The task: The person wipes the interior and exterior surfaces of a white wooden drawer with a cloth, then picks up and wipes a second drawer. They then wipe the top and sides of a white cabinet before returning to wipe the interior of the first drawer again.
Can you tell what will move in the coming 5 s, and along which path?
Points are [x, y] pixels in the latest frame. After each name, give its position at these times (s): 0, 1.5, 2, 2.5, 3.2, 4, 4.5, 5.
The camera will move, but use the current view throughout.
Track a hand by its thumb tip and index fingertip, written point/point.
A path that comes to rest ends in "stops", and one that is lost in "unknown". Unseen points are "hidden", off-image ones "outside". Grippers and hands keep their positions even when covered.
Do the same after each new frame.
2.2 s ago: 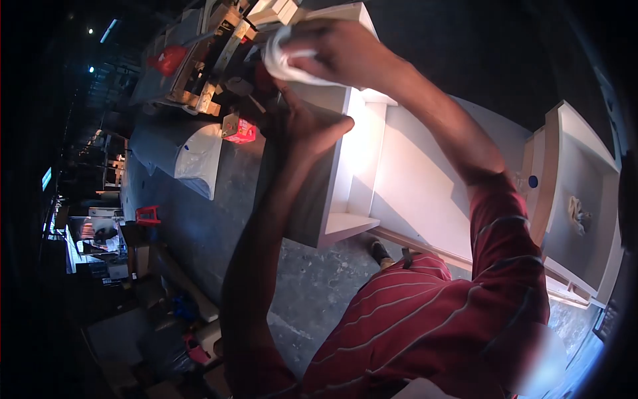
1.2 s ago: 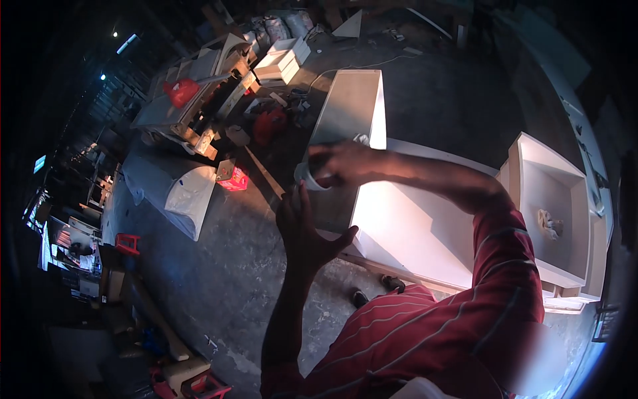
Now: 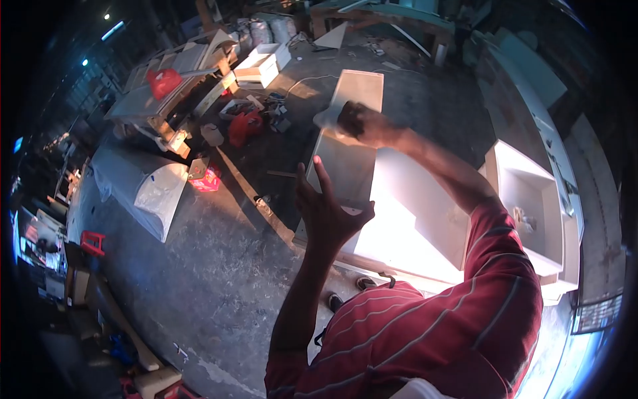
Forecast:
white wooden drawer: [351, 160] [367, 168] [351, 167] [350, 161] [348, 143] [345, 161] [346, 173] [346, 165]
white wiping cloth: [331, 120] [314, 179] [303, 191] [324, 135] [347, 70] [335, 163] [308, 181] [349, 127]
left hand: [369, 199]/[315, 154] [357, 212]/[289, 199] [364, 207]/[299, 198] [363, 210]/[301, 200] [359, 216]/[298, 204] [359, 213]/[304, 203] [361, 208]/[305, 197] [363, 207]/[303, 198]
right hand: [347, 133]/[344, 127] [329, 186]/[311, 175] [328, 186]/[310, 177] [344, 133]/[332, 125] [354, 75]/[351, 68] [340, 154]/[333, 144] [315, 177]/[310, 169] [355, 133]/[350, 126]

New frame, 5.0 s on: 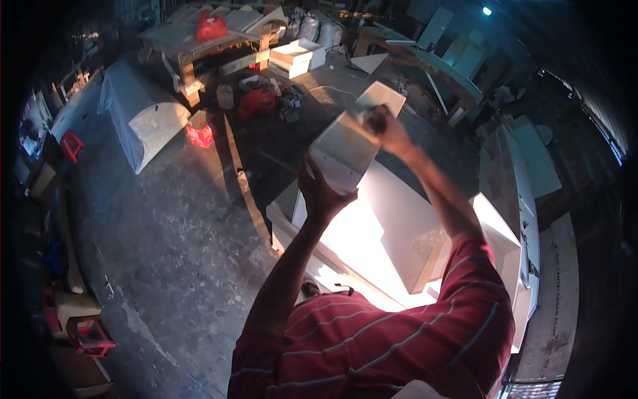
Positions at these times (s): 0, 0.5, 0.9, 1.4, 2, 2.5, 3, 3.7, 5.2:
white wooden drawer: [353, 143] [369, 133] [366, 129] [365, 129] [369, 127] [366, 138] [358, 132] [350, 131] [338, 140]
white wiping cloth: [365, 118] [357, 107] [378, 87] [361, 95] [367, 143] [393, 101] [369, 130] [379, 127] [341, 154]
left hand: [351, 186]/[308, 152] [383, 157]/[349, 101] [370, 157]/[356, 115] [365, 157]/[355, 115] [362, 160]/[353, 119] [353, 159]/[347, 115] [341, 151]/[333, 110] [333, 143]/[320, 106] [335, 131]/[312, 106]
right hand: [368, 124]/[366, 118] [365, 109]/[363, 102] [378, 90]/[378, 87] [368, 93]/[367, 87] [374, 142]/[376, 130] [398, 105]/[398, 102] [375, 121]/[376, 120] [385, 127]/[389, 125] [348, 165]/[352, 153]

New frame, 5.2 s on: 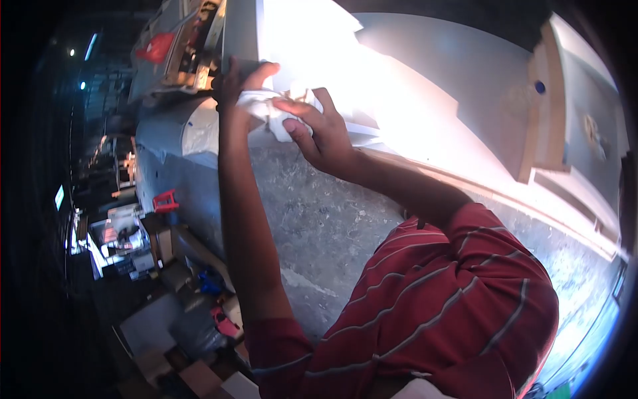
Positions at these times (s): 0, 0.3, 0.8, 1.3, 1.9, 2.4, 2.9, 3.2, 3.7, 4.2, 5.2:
white wooden drawer: [294, 60] [300, 64] [307, 65] [305, 71] [309, 65] [325, 74] [323, 78] [316, 59] [311, 56] [313, 62] [306, 51]
white wiping cloth: [274, 112] [382, 131] [386, 136] [370, 142] [364, 133] [336, 144] [368, 152] [349, 138] [356, 100] [353, 101] outside
left hand: [270, 65]/[236, 58] [259, 68]/[251, 58] [267, 60]/[262, 54] [282, 52]/[266, 48] [307, 41]/[273, 37] [329, 39]/[281, 30] [318, 47]/[268, 37] [330, 41]/[275, 27] [337, 40]/[272, 26] [329, 40]/[278, 29] [338, 39]/[249, 24]
right hand: [296, 112]/[288, 93] [384, 122]/[382, 118] [385, 135]/[385, 128] [373, 146]/[369, 140] [371, 138]/[361, 134] [351, 144]/[341, 136] [375, 161]/[367, 154] [359, 144]/[354, 130] [360, 113]/[351, 86] [356, 106]/[350, 88] outside

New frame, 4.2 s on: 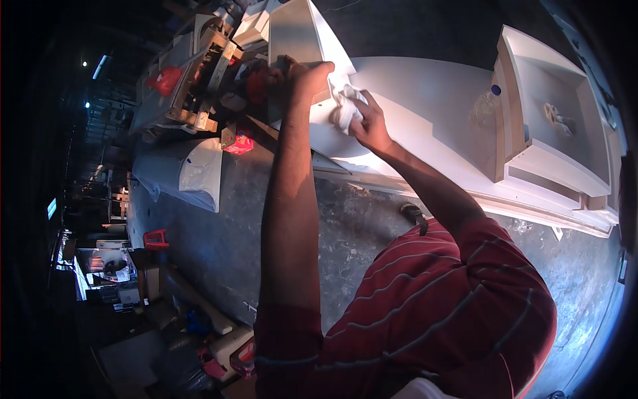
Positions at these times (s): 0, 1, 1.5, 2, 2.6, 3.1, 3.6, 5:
white wooden drawer: [315, 85] [312, 72] [298, 45] [292, 40] [291, 58] [313, 71] [309, 74] [319, 75]
white wiping cloth: [346, 108] [319, 15] [290, 5] [279, 13] [334, 69] [352, 126] [358, 154] [321, 148]
left hand: [328, 67]/[290, 60] [335, 64]/[273, 50] [329, 75]/[277, 46] [331, 63]/[276, 44] [285, 66]/[262, 55] [333, 52]/[290, 39] [297, 65]/[272, 54] [320, 79]/[295, 48]
right hand: [348, 112]/[344, 98] [322, 22]/[310, 9] outside [291, 6]/[283, 8] [358, 63]/[346, 70] [355, 135]/[354, 113] [362, 148]/[356, 146] [318, 144]/[313, 140]

